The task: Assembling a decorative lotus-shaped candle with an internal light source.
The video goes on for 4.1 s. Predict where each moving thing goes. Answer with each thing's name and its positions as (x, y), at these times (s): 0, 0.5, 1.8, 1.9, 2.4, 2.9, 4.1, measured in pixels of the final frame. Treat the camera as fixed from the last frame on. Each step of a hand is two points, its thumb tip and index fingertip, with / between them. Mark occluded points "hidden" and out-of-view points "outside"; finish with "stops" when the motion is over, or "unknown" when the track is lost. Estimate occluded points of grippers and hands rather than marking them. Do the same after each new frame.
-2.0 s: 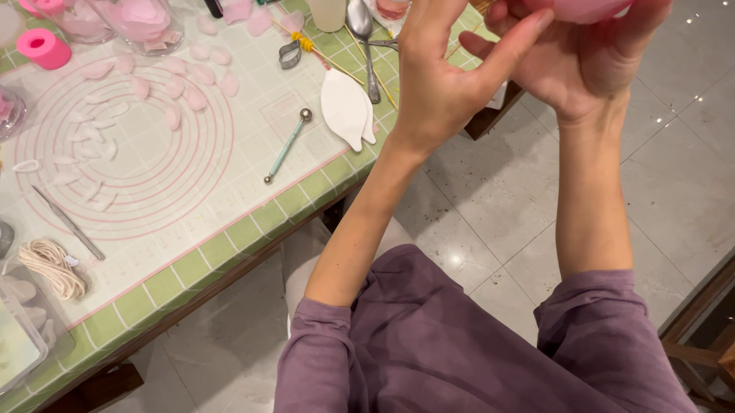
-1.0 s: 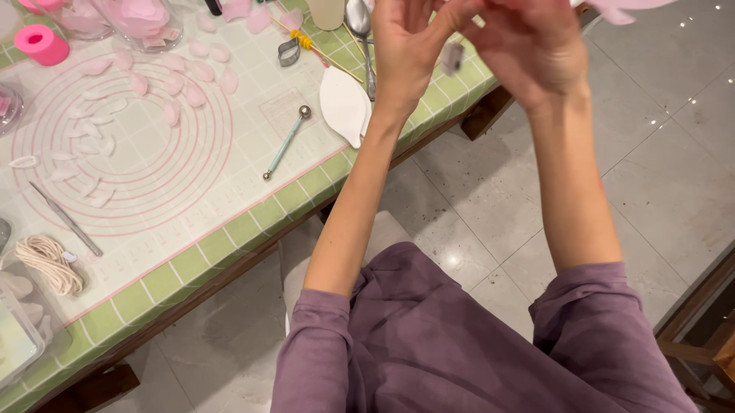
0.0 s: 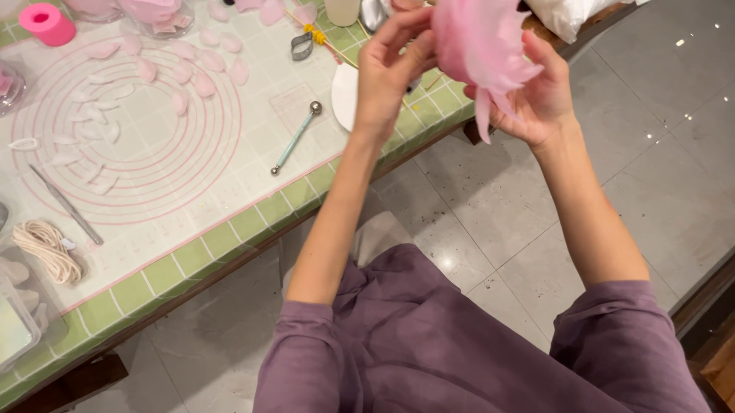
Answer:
pink lotus flower candle: (482, 44) (519, 48) (538, 21) (555, 23) (608, 14) (623, 13) (631, 7)
left hand: (431, 37)/(435, 11) (461, 52)/(467, 33) (462, 37)/(460, 3) (490, 32)/(478, 7) (551, 25)/(514, 11) (534, 15)/(514, 13) (567, 37)/(552, 3)
right hand: (536, 38)/(491, 43) (551, 52)/(514, 57) (519, 79)/(505, 23) (553, 69)/(518, 37) (601, 8)/outside outside outside

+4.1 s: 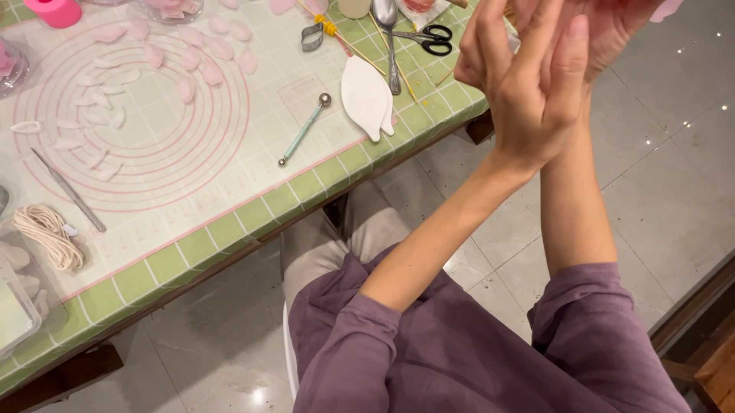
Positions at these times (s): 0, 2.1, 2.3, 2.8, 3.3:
pink lotus flower candle: (643, 7) outside outside outside (563, 3)
pale pink wax petal: (281, 5) (281, 5) (282, 6) outside outside
left hand: (580, 35)/(566, 0) (261, 12)/(264, 8) (265, 20)/(266, 11) outside/(263, 1) outside
right hand: outside (583, 24)/outside (589, 26)/outside (601, 32)/outside (572, 33)/outside

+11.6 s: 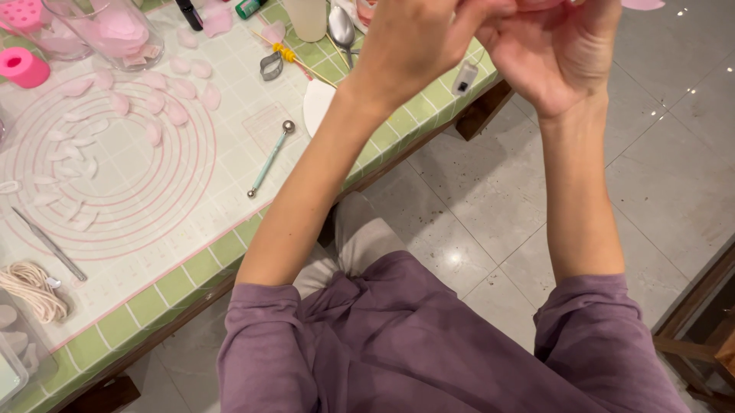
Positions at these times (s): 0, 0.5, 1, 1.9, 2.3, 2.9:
pink lotus flower candle: (563, 3) (557, 3) (549, 5) (535, 9) (534, 10) (525, 10)
right hand: outside/(572, 15) outside/(561, 7) outside/(572, 19) outside outside outside/(530, 12)

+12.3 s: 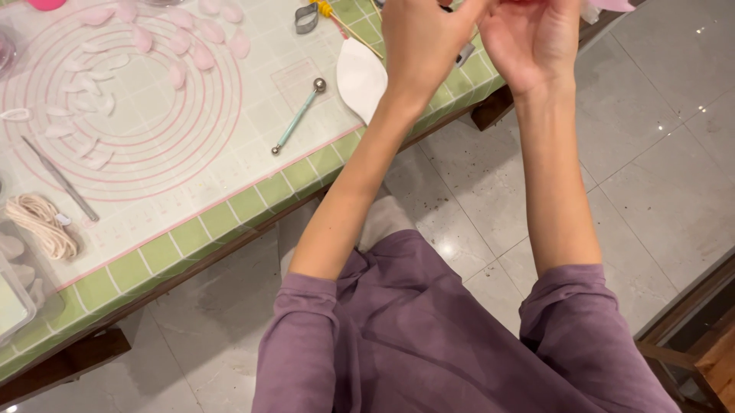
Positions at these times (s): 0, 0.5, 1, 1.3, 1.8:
pink lotus flower candle: hidden (587, 14) (606, 20) (608, 21) (615, 19)

